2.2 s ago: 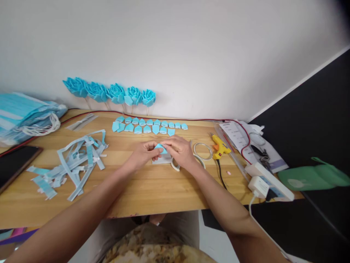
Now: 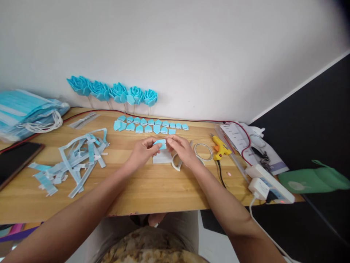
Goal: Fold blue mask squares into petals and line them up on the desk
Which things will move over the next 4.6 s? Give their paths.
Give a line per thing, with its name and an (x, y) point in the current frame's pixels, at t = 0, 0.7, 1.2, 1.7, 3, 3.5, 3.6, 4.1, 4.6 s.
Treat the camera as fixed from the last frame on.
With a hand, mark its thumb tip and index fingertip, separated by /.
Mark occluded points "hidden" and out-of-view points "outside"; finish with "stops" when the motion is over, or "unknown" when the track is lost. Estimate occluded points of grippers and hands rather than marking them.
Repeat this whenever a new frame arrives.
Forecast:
right hand: (168, 140)/(166, 145) (168, 141)/(168, 146) (185, 130)/(184, 134) (191, 144)/(189, 144) (178, 139)/(174, 138) (168, 146)/(164, 143) (168, 146)/(164, 143) (168, 146)/(163, 143) (167, 147)/(161, 145)

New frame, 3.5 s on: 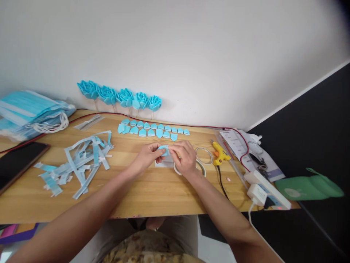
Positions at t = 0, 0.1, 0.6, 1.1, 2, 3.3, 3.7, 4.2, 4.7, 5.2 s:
folded blue mask petal: (164, 150) (164, 150) (164, 150) (163, 149) (165, 152) (166, 146) (172, 154) (180, 173) (179, 167) (165, 144)
left hand: (168, 149)/(163, 154) (169, 150)/(163, 154) (169, 150)/(162, 154) (168, 149)/(163, 153) (166, 148)/(163, 153) (168, 150)/(162, 154) (173, 158)/(168, 161) (177, 174)/(178, 177) (177, 168)/(174, 171) (167, 147)/(162, 152)
right hand: (172, 151)/(168, 148) (171, 151)/(168, 148) (172, 151)/(166, 148) (170, 152)/(164, 149) (168, 152)/(166, 139) (172, 147)/(169, 137) (195, 140)/(191, 138) (189, 146)/(187, 148) (193, 143)/(191, 144) (185, 133)/(180, 131)

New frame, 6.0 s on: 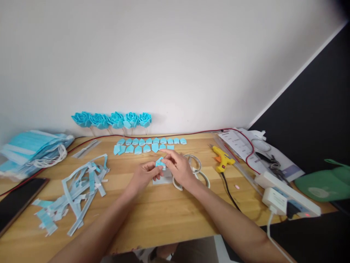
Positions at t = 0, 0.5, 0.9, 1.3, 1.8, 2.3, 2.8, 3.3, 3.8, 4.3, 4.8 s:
folded blue mask petal: (160, 163) (157, 161) (155, 161) (156, 163) (155, 163) (154, 163) (152, 161) (156, 162) (155, 165) (158, 162) (160, 161)
left hand: (165, 166)/(162, 174) (163, 164)/(160, 171) (160, 164)/(158, 171) (160, 165)/(157, 172) (160, 165)/(157, 173) (159, 165)/(156, 173) (156, 163)/(156, 168) (161, 166)/(157, 174) (161, 166)/(155, 175) (158, 164)/(157, 169) (157, 162)/(155, 167)
right hand: (165, 158)/(161, 151) (168, 159)/(163, 159) (167, 161)/(163, 161) (167, 161)/(162, 162) (166, 162)/(161, 163) (165, 163)/(159, 162) (165, 164)/(157, 161) (161, 162)/(159, 153) (161, 163)/(158, 154) (164, 158)/(162, 151) (165, 156)/(161, 152)

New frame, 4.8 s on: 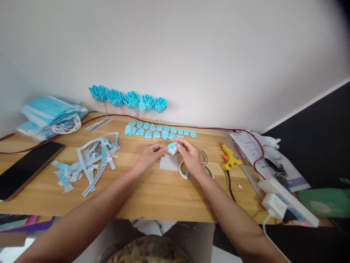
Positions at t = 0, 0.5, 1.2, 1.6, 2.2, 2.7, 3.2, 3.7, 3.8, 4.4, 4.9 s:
folded blue mask petal: (172, 148) (192, 134) (188, 140) stops
white-handled scissors: (187, 168) (187, 168) (187, 168) (187, 168) (187, 168) (187, 168) (187, 168) (205, 167) (209, 174) stops
thin white tape roll: (201, 156) (201, 156) (201, 156) (201, 156) (201, 156) (200, 153) (214, 142) (212, 142) (213, 139) (209, 146) (209, 146)
left hand: (169, 148)/(166, 153) (167, 148)/(167, 147) (169, 151)/(169, 149) (169, 152)/(169, 150) (169, 152)/(170, 151) (182, 177)/(188, 174) (186, 186)/(181, 188) (187, 183)/(186, 186) (187, 179)/(188, 182) (194, 180)/(191, 182) (199, 187)/(195, 186)
right hand: (177, 145)/(173, 140) (197, 135)/(194, 133) (202, 135)/(198, 132) (189, 145)/(187, 138) (193, 137)/(191, 135) (196, 159)/(195, 155) (209, 147)/(208, 148) (207, 145)/(207, 145) (208, 144)/(207, 144) (212, 181)/(210, 178) (208, 195)/(204, 188)

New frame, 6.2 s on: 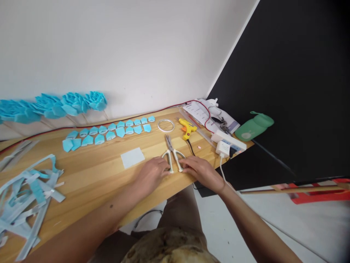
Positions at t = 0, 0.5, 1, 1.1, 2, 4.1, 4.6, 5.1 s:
pale flat mask square: (132, 158) (132, 158) (132, 158) (132, 158) (132, 158) (132, 158) (132, 158) (116, 158)
right hand: (183, 169)/(178, 163) (185, 158)/(179, 150) (162, 130)/(163, 131) (163, 129)/(162, 131) (153, 121)/(148, 116) (145, 126)/(144, 123) (136, 149)/(138, 149) (130, 149)/(129, 149)

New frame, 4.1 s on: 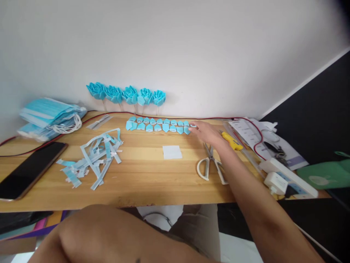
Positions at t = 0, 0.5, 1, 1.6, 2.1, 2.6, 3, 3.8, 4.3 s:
thin white tape roll: (207, 134) (207, 134) (207, 134) (207, 134) (205, 135) (186, 134) (180, 144) (172, 131) (169, 127)
pale flat mask square: (172, 152) (172, 152) (169, 147) (169, 142) stops
right hand: (190, 129)/(189, 126) (178, 146)/(178, 147) (177, 144)/(176, 144) (174, 142)/(170, 137) (203, 138)/(204, 139) (196, 132)/(193, 134) (183, 142)/(179, 141) (209, 161)/(208, 154) (207, 169)/(207, 157)

